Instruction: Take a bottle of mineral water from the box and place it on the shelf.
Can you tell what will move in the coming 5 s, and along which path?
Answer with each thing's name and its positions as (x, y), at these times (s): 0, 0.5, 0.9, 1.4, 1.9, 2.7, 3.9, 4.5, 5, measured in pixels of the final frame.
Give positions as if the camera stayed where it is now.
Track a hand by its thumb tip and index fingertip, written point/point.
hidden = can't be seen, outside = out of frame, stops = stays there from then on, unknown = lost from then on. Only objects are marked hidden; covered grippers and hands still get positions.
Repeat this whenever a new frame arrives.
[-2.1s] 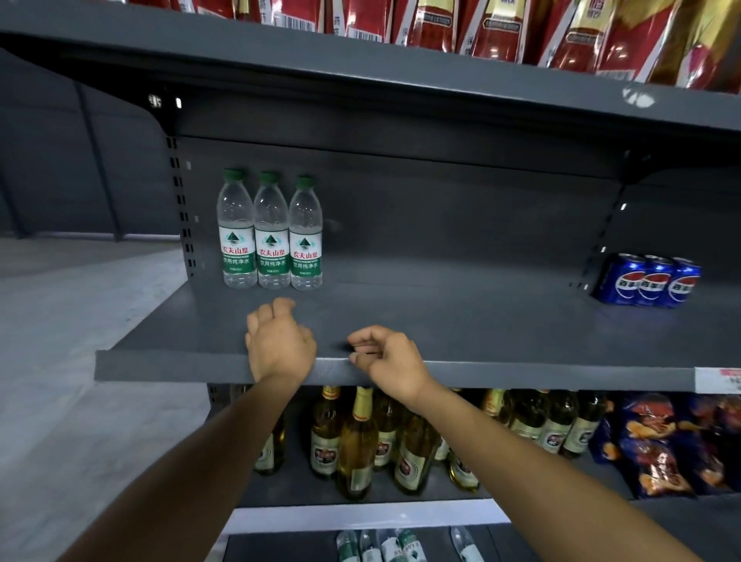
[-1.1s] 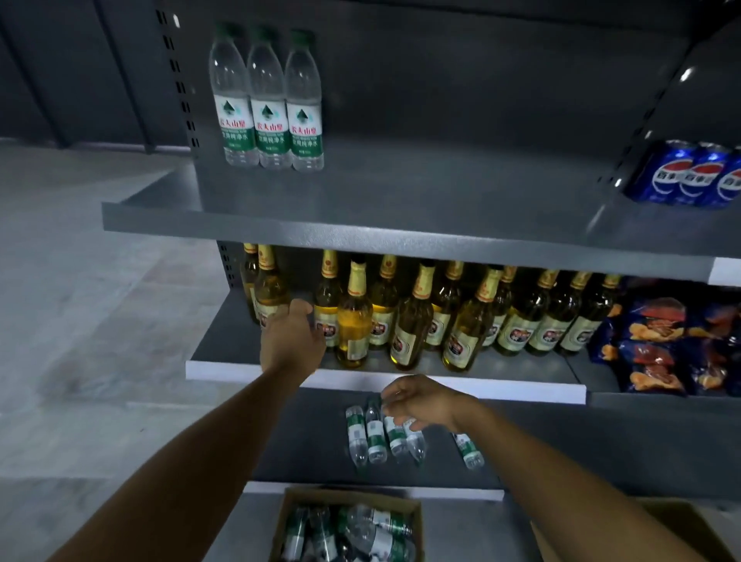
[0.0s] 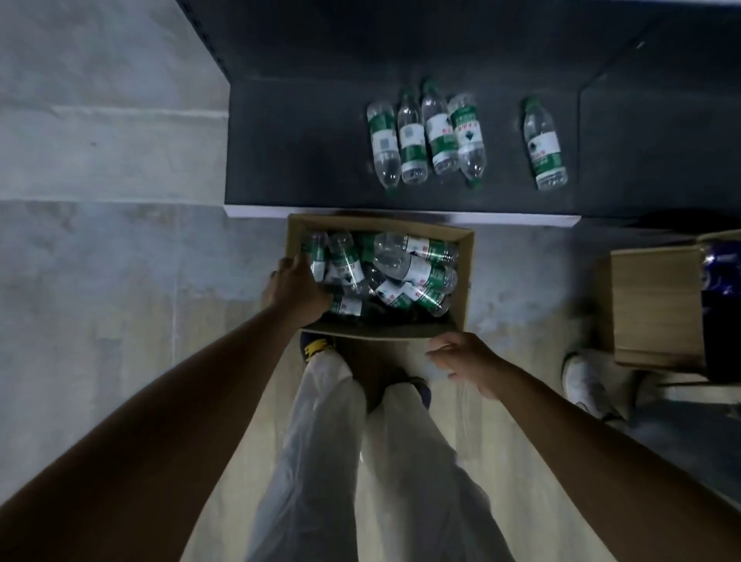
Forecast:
clear water bottle with green cap: (351, 306) (351, 306) (352, 306) (355, 306) (347, 292) (343, 119) hidden hidden hidden
left hand: (329, 294)/(308, 263) (338, 303)/(337, 269) (336, 309)/(344, 287) (340, 304)/(345, 291) (326, 309)/(338, 268) (316, 210)/(301, 101) unknown
right hand: (426, 354)/(427, 349) (396, 308)/(400, 301) (387, 301)/(387, 295) (383, 295)/(383, 294) (414, 278)/(410, 294) (450, 183)/(438, 188) unknown

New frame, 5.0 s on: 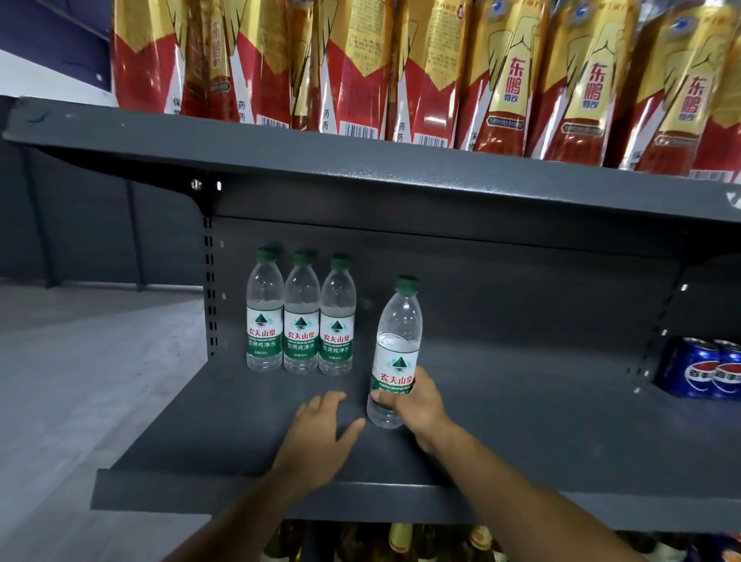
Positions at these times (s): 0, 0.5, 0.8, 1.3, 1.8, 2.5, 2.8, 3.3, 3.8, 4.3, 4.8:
clear water bottle with green cap: (396, 353) (383, 330) (379, 322) (377, 319) (376, 319) (377, 318) (378, 318) (377, 317) (377, 317) stops
left hand: (361, 413)/(344, 387) (353, 423)/(332, 405) (352, 423)/(333, 411) (352, 424)/(333, 415) (351, 426)/(332, 415) (352, 425)/(332, 417) (352, 424)/(332, 416) (351, 424)/(331, 415) (350, 424)/(331, 415) (342, 419)/(324, 412) (345, 408)/(333, 392)
right hand: (373, 397)/(389, 375) (361, 368)/(385, 345) (358, 361)/(380, 341) (356, 356)/(378, 338) (357, 356)/(382, 339) (355, 354)/(384, 337) (357, 354)/(383, 337) (353, 355)/(380, 338) (354, 355)/(377, 339) (364, 360)/(398, 345) (405, 432)/(419, 410)

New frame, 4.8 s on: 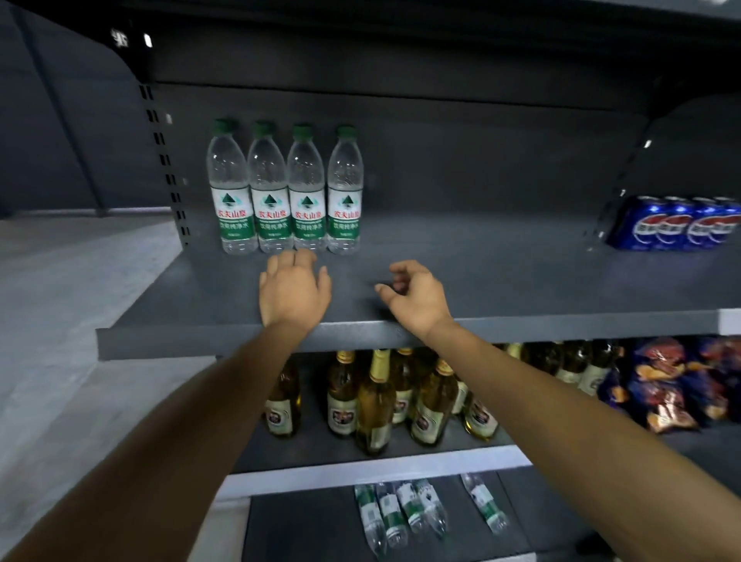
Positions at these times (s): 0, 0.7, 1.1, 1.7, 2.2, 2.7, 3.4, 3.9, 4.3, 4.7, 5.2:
clear water bottle with green cap: hidden outside outside outside outside outside outside outside outside outside (432, 534)
left hand: (320, 267)/(308, 257) (382, 415)/(377, 396) (380, 554)/(381, 516) outside outside outside outside outside outside (420, 558)/(395, 540) (449, 502)/(445, 479)
right hand: (377, 285)/(390, 268) (420, 480)/(421, 467) outside outside outside outside outside outside outside outside outside/(423, 556)

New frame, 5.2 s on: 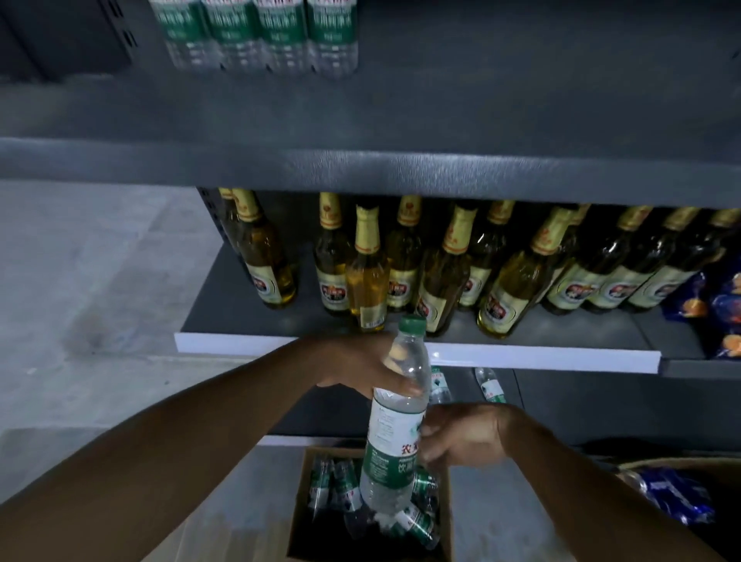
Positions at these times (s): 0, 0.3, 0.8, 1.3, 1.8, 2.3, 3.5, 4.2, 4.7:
clear water bottle with green cap: (396, 419) (408, 369) (384, 226) (362, 8) outside outside outside stops
left hand: (421, 392)/(425, 367) (428, 338)/(438, 320) (398, 178)/(424, 148) outside outside outside (346, 105)/(349, 89) (347, 106)/(348, 95) (348, 107)/(349, 96)
right hand: (415, 459)/(384, 437) (420, 428)/(375, 407) (383, 314)/(338, 288) (364, 131)/(347, 104) (337, 46)/(347, 12) (358, 60)/(364, 27) (370, 38)/(393, 10) (373, 32)/(397, 8) (375, 35)/(402, 21)

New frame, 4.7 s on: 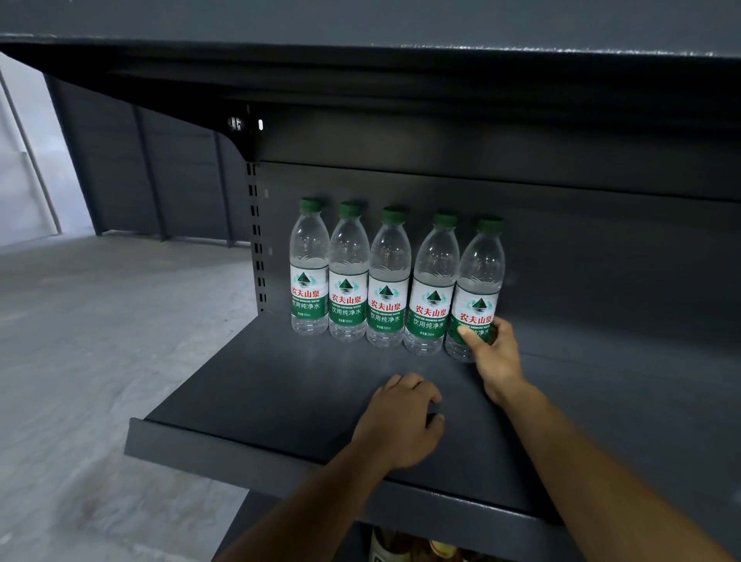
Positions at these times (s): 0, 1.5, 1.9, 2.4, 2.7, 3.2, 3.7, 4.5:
left hand: (442, 409)/(440, 391) (436, 401)/(434, 387) (315, 318)/(278, 305) (328, 310)/(300, 295) (328, 311)/(297, 295) (324, 324)/(300, 295) (326, 323)/(299, 293) (329, 316)/(278, 293)
right hand: (460, 329)/(481, 317) (443, 370)/(470, 360) (428, 385)/(455, 370) (427, 396)/(460, 363) stops

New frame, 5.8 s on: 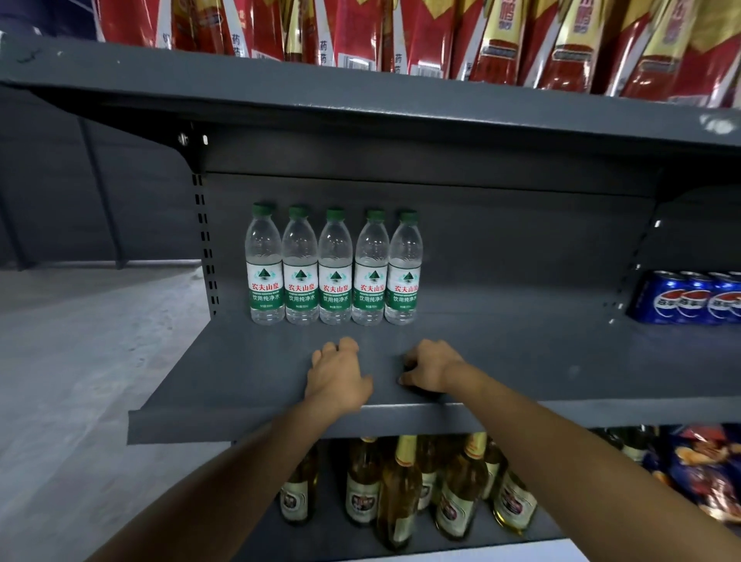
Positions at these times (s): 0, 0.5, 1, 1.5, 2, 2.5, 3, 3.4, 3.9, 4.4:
left hand: (369, 370)/(354, 347) (421, 390)/(424, 383) (455, 426)/(459, 435) (419, 540)/(419, 557) outside outside outside outside outside outside
right hand: (398, 376)/(411, 371) (438, 396)/(438, 395) (462, 442)/(478, 464) outside outside outside outside outside outside outside

